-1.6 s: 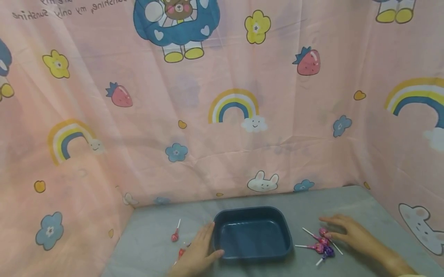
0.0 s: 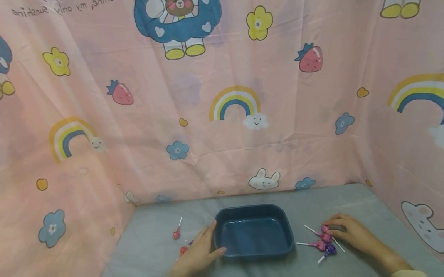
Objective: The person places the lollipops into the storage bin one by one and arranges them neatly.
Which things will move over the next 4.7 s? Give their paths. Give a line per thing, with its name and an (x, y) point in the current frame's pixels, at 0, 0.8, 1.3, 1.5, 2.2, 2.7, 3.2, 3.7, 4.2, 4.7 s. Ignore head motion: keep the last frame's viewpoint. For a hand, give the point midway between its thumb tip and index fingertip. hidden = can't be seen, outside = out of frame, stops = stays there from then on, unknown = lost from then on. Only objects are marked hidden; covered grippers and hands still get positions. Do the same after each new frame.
pink lollipop with white stick: (326, 231) (327, 225) (322, 219) (320, 219) (308, 216) (303, 214) (296, 211) (288, 209) (282, 208) (273, 209)
right hand: (329, 227) (329, 222) (324, 216) (322, 215) (311, 212) (304, 210) (297, 206) (290, 204) (285, 204) (276, 205)

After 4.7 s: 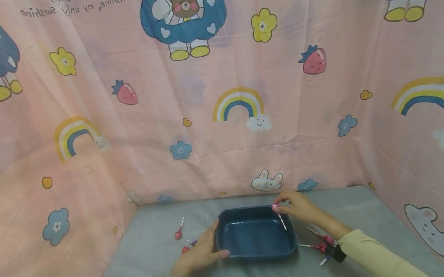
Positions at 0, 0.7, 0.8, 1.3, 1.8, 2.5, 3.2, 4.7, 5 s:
pink lollipop with white stick: (276, 210) (266, 209) (264, 210) (258, 211) (253, 212) (244, 216) (237, 219) (228, 225) (227, 227)
right hand: (279, 206) (269, 206) (268, 207) (262, 207) (256, 209) (248, 213) (241, 216) (233, 221) (232, 222)

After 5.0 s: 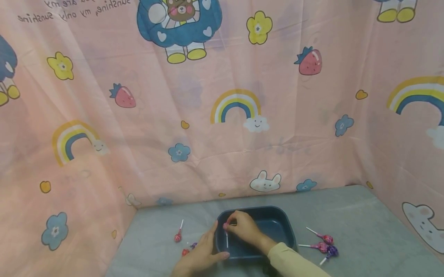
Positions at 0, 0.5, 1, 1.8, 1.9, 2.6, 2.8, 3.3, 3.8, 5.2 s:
right hand: (231, 223) (230, 225) (230, 228) (230, 231) (230, 231) (230, 232) (231, 231) (231, 230) (231, 229) (250, 221)

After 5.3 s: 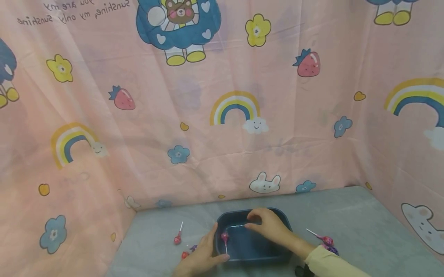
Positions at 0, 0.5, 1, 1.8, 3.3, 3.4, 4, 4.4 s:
right hand: (252, 221) (265, 215) (278, 212) (299, 211) (328, 234) (329, 235) (331, 239) (330, 239)

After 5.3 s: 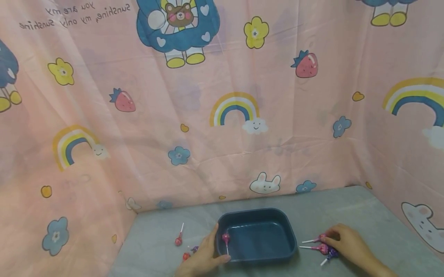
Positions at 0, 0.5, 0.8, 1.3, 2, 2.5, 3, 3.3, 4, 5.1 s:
pink lollipop with white stick: (322, 239) (317, 238) (316, 238) (314, 236) (313, 228) (309, 219) (305, 210) (299, 210) (286, 213) (266, 217)
right hand: (327, 236) (321, 236) (320, 236) (319, 234) (316, 226) (312, 217) (308, 207) (302, 207) (289, 211) (270, 214)

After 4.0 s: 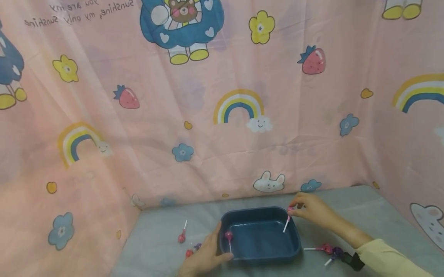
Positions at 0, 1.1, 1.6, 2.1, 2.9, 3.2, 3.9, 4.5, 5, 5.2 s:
pink lollipop with white stick: (290, 212) (270, 216) (260, 217) (252, 219) (243, 221) (242, 222) (240, 226) (238, 229) stops
right hand: (293, 210) (274, 213) (264, 215) (256, 216) (248, 219) (246, 220) (244, 223) (241, 225) stops

